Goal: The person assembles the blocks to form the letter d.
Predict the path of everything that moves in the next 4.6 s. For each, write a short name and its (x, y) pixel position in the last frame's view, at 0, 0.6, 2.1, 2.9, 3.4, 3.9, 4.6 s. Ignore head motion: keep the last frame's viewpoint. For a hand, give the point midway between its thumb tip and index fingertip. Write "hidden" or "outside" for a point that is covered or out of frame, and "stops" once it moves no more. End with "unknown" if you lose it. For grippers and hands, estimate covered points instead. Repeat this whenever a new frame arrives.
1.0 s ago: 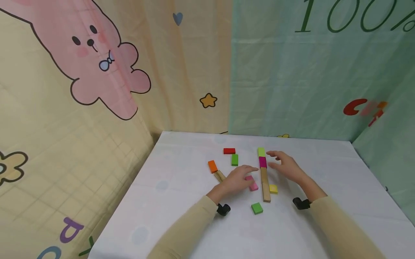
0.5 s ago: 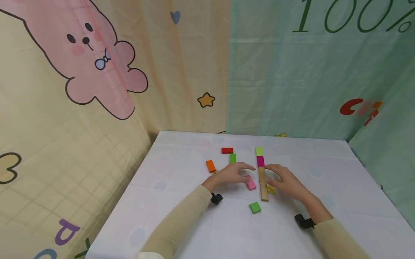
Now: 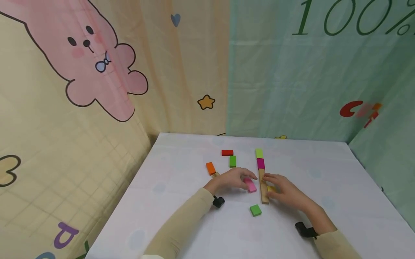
pink rectangular block: (250, 186) (250, 186) (247, 179) (246, 172) (249, 169) stops
left hand: (253, 185) (251, 186) (247, 181) (246, 173) (248, 170) stops

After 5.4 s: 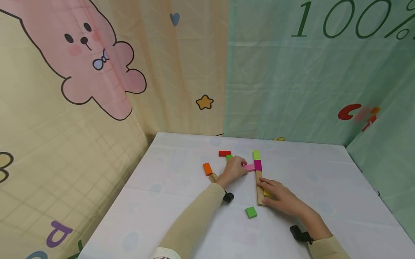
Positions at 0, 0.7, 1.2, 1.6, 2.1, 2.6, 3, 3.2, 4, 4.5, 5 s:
green rectangular block: (229, 158) (229, 158) (229, 158) (229, 158) (230, 160) (231, 161) (232, 163) (231, 163) (231, 166) stops
left hand: (247, 169) (243, 168) (235, 163) (230, 160) (229, 160) (229, 161) (231, 164) (231, 165) (231, 168) stops

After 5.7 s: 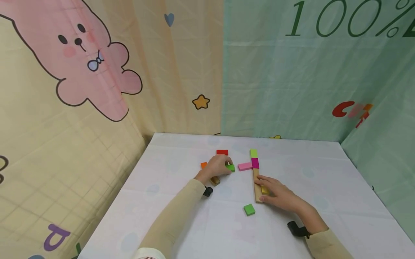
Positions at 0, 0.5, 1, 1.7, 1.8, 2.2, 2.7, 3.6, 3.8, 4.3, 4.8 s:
left hand: (231, 170) (232, 171) (235, 171) (237, 171) (237, 171) (237, 171) (236, 167) (227, 152) (225, 149) (223, 148) (222, 152)

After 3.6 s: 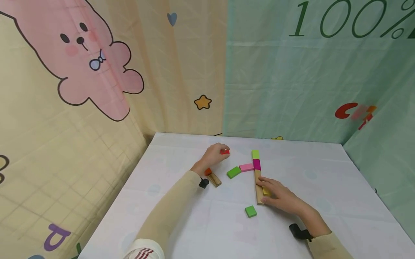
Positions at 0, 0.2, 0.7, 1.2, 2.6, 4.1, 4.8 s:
red rectangular block: (224, 152) (224, 152) (224, 152) (225, 153) (226, 154) (225, 164) (224, 171)
left hand: (228, 153) (226, 150) (224, 149) (224, 152) (225, 153) (225, 163) (224, 169)

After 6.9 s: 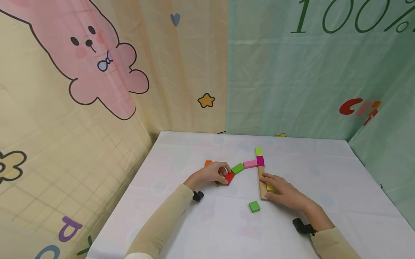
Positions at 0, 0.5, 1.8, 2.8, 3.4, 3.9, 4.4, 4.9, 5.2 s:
left hand: (228, 179) (230, 181) (221, 164) (206, 162) (207, 163) (208, 164) (208, 167) stops

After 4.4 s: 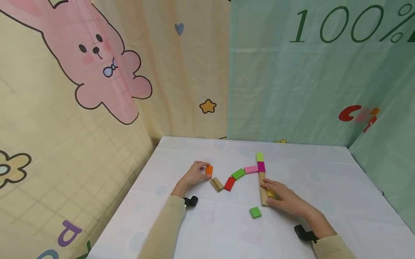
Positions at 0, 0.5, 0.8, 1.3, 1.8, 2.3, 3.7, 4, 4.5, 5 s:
orange rectangular block: (209, 172) (209, 172) (208, 171) (207, 170) (207, 167) (210, 171) (225, 185) (226, 187) (229, 192) (230, 196)
left hand: (209, 172) (209, 173) (208, 172) (205, 168) (205, 165) (207, 168) (223, 181) (223, 183) (226, 188) (226, 192)

